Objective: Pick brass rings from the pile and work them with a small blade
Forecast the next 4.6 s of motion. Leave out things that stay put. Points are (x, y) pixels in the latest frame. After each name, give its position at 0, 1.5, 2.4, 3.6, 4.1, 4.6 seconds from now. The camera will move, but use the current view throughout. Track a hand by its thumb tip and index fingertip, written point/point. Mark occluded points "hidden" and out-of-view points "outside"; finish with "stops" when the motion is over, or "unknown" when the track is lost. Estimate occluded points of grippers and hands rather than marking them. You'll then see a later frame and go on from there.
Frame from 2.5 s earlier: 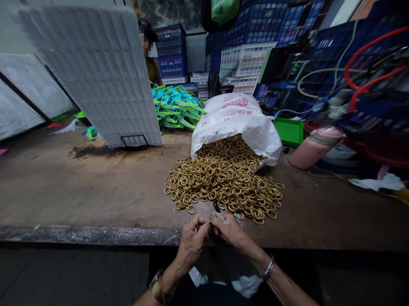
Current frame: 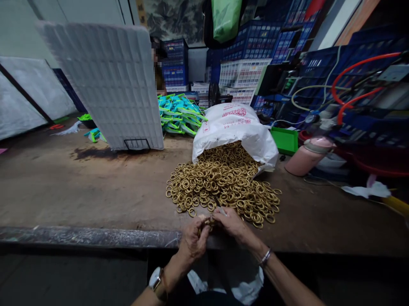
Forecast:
small blade with white handle: (222, 211) (215, 218) (214, 219) (223, 215) stops
handful of brass rings: (206, 224) (208, 222) (187, 234) (194, 237) (203, 219) (207, 218)
small cluster of brass rings: hidden hidden (208, 232) (214, 218) hidden hidden
left hand: (209, 228)/(211, 219) (209, 215)/(208, 221) (189, 215)/(192, 222) (198, 219)/(198, 221) (211, 213)/(210, 219) (206, 211)/(207, 214)

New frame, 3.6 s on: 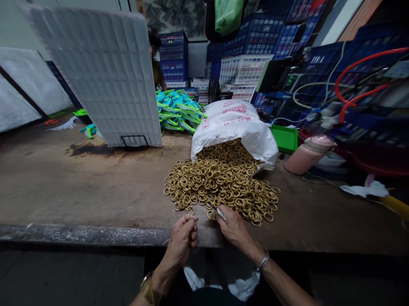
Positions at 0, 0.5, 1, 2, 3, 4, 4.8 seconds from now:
small blade with white handle: (220, 213) (217, 211) (217, 214) (214, 210) (207, 221) (213, 212) (215, 222)
handful of brass rings: (191, 235) (201, 218) (204, 217) (196, 222) (199, 225) (189, 239) (197, 227)
left hand: (196, 218)/(195, 220) (209, 211)/(208, 218) (204, 209)/(204, 213) (205, 217)/(206, 220) (203, 217)/(202, 224) (194, 217)/(194, 224) (197, 218)/(198, 221)
right hand: (219, 213)/(218, 218) (212, 209)/(213, 216) (209, 211)/(209, 217) (207, 211)/(209, 216) (217, 227)/(209, 223) (203, 216)/(203, 223) (207, 219)/(204, 219)

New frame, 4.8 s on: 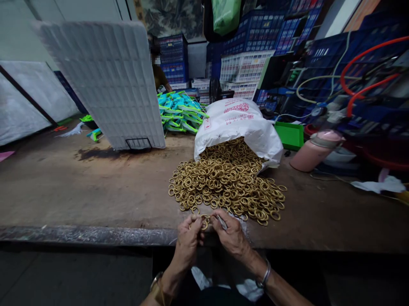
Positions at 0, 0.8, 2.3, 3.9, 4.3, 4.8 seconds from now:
small blade with white handle: (221, 222) (220, 213) (208, 223) hidden (214, 216) (217, 215)
handful of brass rings: (203, 226) (201, 228) (200, 237) (198, 239) stops
left hand: (203, 217)/(203, 221) (209, 221)/(207, 222) (203, 222)/(199, 224) (201, 224)/(198, 231) (203, 223)/(204, 230) (203, 222)/(208, 220)
right hand: (213, 218)/(209, 219) (211, 215)/(213, 220) (218, 228)/(211, 224) unknown

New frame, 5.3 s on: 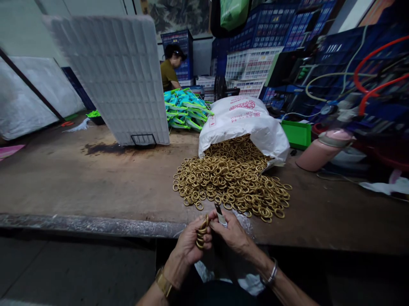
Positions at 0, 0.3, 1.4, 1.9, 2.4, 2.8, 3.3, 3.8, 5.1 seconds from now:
small blade with white handle: (220, 215) (223, 220) (196, 206) (221, 208) (227, 208) (229, 209) (226, 219) (221, 221) (220, 209)
handful of brass rings: hidden hidden hidden (211, 211) (216, 218) (220, 219) (222, 217) (219, 218) (215, 212)
right hand: (212, 221)/(209, 221) (216, 218)/(213, 222) (204, 211)/(200, 203) (214, 207)/(214, 215) (218, 211)/(219, 220) (221, 214)/(221, 217) (228, 223)/(225, 226) (229, 229)/(222, 226) (221, 210)/(218, 212)

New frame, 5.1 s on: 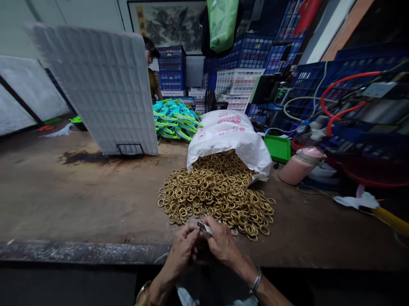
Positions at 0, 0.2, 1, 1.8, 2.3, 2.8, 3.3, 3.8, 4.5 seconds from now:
small blade with white handle: (205, 228) (211, 224) (209, 226) (204, 241) (207, 223) (199, 216) (203, 234) (206, 224) (208, 227)
handful of brass rings: (200, 231) (200, 232) (200, 241) (198, 242) (198, 248) (186, 256) (194, 239) (197, 241) (196, 242)
left hand: (200, 228)/(200, 234) (200, 228)/(198, 237) (201, 238)/(201, 247) (198, 241)/(197, 247) (198, 244)/(200, 252) (188, 238)/(190, 245) (194, 231)/(194, 239) (198, 238)/(197, 248) (195, 239)/(197, 249)
right hand: (206, 229)/(203, 230) (203, 225)/(205, 230) (202, 233)/(202, 238) (210, 251)/(202, 249) (213, 230)/(208, 227) (208, 219)/(205, 215) (203, 235)/(201, 233) (200, 228)/(204, 244) (200, 231)/(199, 239)

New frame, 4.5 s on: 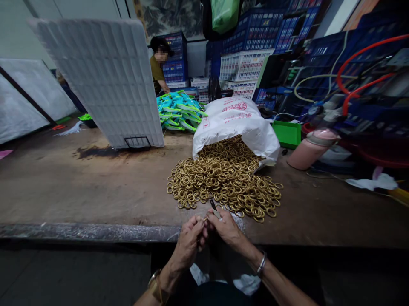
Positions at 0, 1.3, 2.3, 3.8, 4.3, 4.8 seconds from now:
small blade with white handle: (215, 210) (216, 209) (217, 210) (208, 221) (202, 200) (219, 200)
handful of brass rings: (204, 223) (195, 237) (206, 220) (203, 224) (194, 241) (195, 235)
left hand: (204, 219)/(206, 229) (200, 218)/(203, 222) (207, 215)/(204, 221) (204, 220)/(204, 230) (198, 222)/(201, 226) (198, 217)/(198, 222)
right hand: (208, 214)/(207, 220) (224, 213)/(221, 209) (209, 213)/(211, 222) (219, 227)/(211, 224) (210, 203)/(206, 199) (212, 199)/(213, 206)

